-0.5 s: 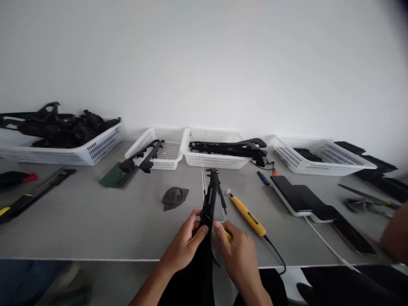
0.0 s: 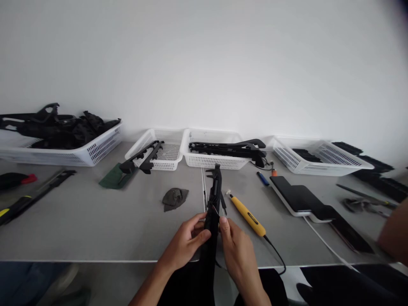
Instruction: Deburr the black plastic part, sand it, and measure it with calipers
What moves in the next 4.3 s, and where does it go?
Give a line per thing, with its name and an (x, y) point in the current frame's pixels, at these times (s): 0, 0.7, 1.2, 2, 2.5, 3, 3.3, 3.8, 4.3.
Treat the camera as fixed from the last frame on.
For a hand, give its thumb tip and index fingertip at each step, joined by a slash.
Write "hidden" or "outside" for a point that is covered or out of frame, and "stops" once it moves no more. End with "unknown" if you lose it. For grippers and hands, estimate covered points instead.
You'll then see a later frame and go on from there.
long black plastic part: (211, 228) (210, 227) (210, 226) (214, 224) (213, 224) (212, 221) (210, 219) (210, 216) (209, 216)
yellow-handled deburring scraper: (224, 225) (223, 221) (224, 227) (245, 226) (246, 234) (240, 231) (235, 238) (234, 241) (238, 241)
left hand: (213, 231)/(214, 215) (211, 231)/(214, 211) (212, 231)/(213, 211) (212, 230)/(214, 216) (209, 227)/(212, 215) (212, 234)/(213, 211) (209, 227)/(211, 207) (207, 225)/(208, 205) (204, 229)/(208, 206)
right hand: (222, 215)/(220, 236) (220, 217)/(219, 236) (222, 225)/(224, 246) (232, 216)/(238, 234) (233, 220)/(240, 241) (227, 220)/(233, 236) (223, 227)/(231, 244) (221, 231)/(229, 248) (222, 230)/(231, 249)

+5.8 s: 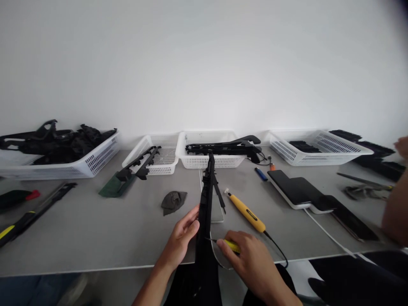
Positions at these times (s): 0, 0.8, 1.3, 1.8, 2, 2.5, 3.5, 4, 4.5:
long black plastic part: (205, 219) (206, 221) (205, 220) (202, 220) (202, 217) (200, 215) (196, 211) (190, 207) (189, 202)
yellow-handled deburring scraper: (230, 246) (223, 242) (224, 239) (234, 253) (232, 250) (234, 258) (233, 274) (220, 256) (225, 256)
left hand: (199, 220)/(202, 204) (202, 224)/(202, 207) (199, 218)/(201, 206) (197, 217)/(199, 203) (202, 224)/(207, 214) (200, 218)/(201, 212) (197, 214)/(198, 211) (192, 212)/(195, 212) (194, 213)/(196, 211)
right hand: (217, 241)/(227, 256) (211, 242)/(223, 250) (210, 231)/(221, 246) (218, 245)/(229, 262) (218, 243)/(229, 261) (219, 249)/(231, 267) (218, 263)/(229, 278) (209, 245)/(217, 266) (211, 246)/(222, 268)

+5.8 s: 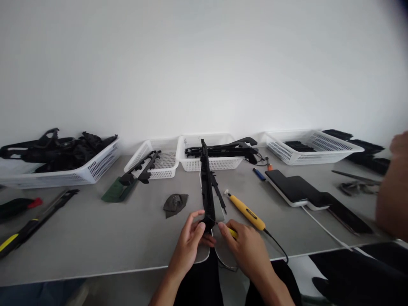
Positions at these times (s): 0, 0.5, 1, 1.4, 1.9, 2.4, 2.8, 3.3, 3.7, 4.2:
long black plastic part: (207, 187) (208, 189) (208, 188) (208, 188) (206, 190) (215, 194) stops
yellow-handled deburring scraper: (231, 233) (235, 240) (238, 238) (239, 239) (237, 240) (236, 243) (235, 234) (232, 234) (230, 244) (234, 242)
left hand: (205, 222)/(205, 213) (204, 220)/(209, 218) (203, 219)/(209, 219) (204, 222)/(210, 217) (219, 236)/(214, 223) (221, 239)/(217, 231) (223, 239)/(217, 229) stops
right hand: (220, 224)/(227, 240) (222, 228)/(231, 245) (225, 230)/(233, 243) (226, 232)/(234, 245) (226, 231)/(234, 252) (222, 232)/(232, 254) (222, 228)/(235, 243) (217, 233)/(230, 247) (217, 236)/(231, 251) (221, 232)/(233, 249)

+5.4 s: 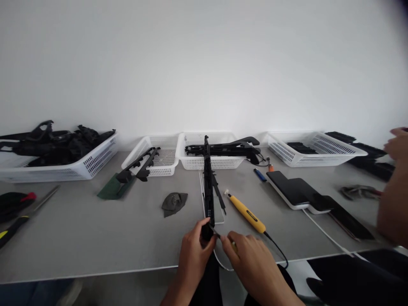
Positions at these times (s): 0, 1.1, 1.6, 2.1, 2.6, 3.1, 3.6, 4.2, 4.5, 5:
long black plastic part: (208, 189) (213, 177) (212, 175) (214, 178) (214, 191) (214, 187) (213, 186) (214, 175) (214, 185) (216, 190)
yellow-handled deburring scraper: (229, 241) (236, 251) (236, 247) (236, 246) (229, 246) (239, 249) (241, 250) (239, 249) (242, 240) (238, 248)
left hand: (215, 235)/(212, 220) (215, 234)/(210, 219) (215, 236)/(209, 219) (216, 241)/(210, 221) (212, 239)/(209, 219) (211, 234)/(208, 219) (210, 232)/(208, 220) (208, 233)/(206, 231) (206, 236)/(205, 236) (206, 233)/(204, 238)
right hand: (226, 239)/(227, 249) (219, 243)/(221, 258) (219, 237)/(229, 258) (218, 239)/(229, 258) (221, 243)/(235, 262) (222, 239)/(236, 259) (224, 242)/(235, 261) (222, 240)/(235, 260) (224, 231)/(235, 252) (223, 235)/(236, 257)

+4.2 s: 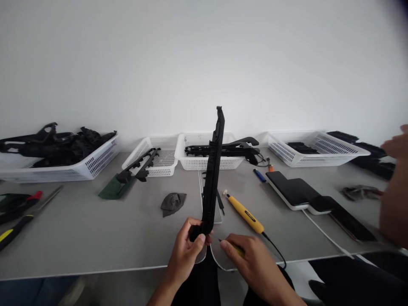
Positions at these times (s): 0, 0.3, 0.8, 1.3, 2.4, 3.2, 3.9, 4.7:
long black plastic part: (212, 175) (212, 186) (215, 191) (212, 189) (223, 193) (236, 200) (235, 199) (212, 208)
yellow-handled deburring scraper: (237, 249) (239, 240) (236, 248) (215, 228) (234, 236) (250, 226) (244, 231) (226, 240)
left hand: (206, 233)/(204, 231) (204, 236)/(203, 236) (204, 232)/(202, 237) (204, 233)/(203, 217) (208, 238)/(209, 223) (212, 247)/(215, 233) (212, 247)/(215, 232) (216, 240)/(214, 221)
right hand: (220, 240)/(233, 261) (221, 231)/(233, 253) (220, 235)/(234, 257) (212, 230)/(216, 250) (226, 225)/(230, 246) (231, 224)/(248, 241) (237, 211)/(239, 235) (209, 237)/(213, 242)

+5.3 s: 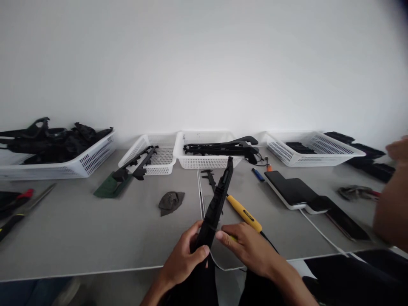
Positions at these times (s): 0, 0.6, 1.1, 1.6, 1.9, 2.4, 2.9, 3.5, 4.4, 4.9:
long black plastic part: (212, 216) (210, 214) (210, 216) (205, 221) (211, 224) (214, 232) (207, 233) stops
left hand: (211, 246)/(210, 223) (209, 245)/(211, 227) (207, 243)/(210, 228) (201, 236)/(204, 221) (206, 236)/(213, 231) (211, 247)/(217, 247) (207, 238)/(212, 243) (208, 238)/(211, 247) (207, 236)/(216, 234) (209, 236)/(218, 228)
right hand: (214, 233)/(229, 251) (212, 233)/(224, 259) (211, 227)/(216, 253) (210, 241)/(219, 267) (216, 238)/(220, 265) (222, 231)/(235, 254) (214, 242)/(231, 265) (213, 242)/(233, 264) (208, 240)/(216, 266) (213, 235)/(211, 245)

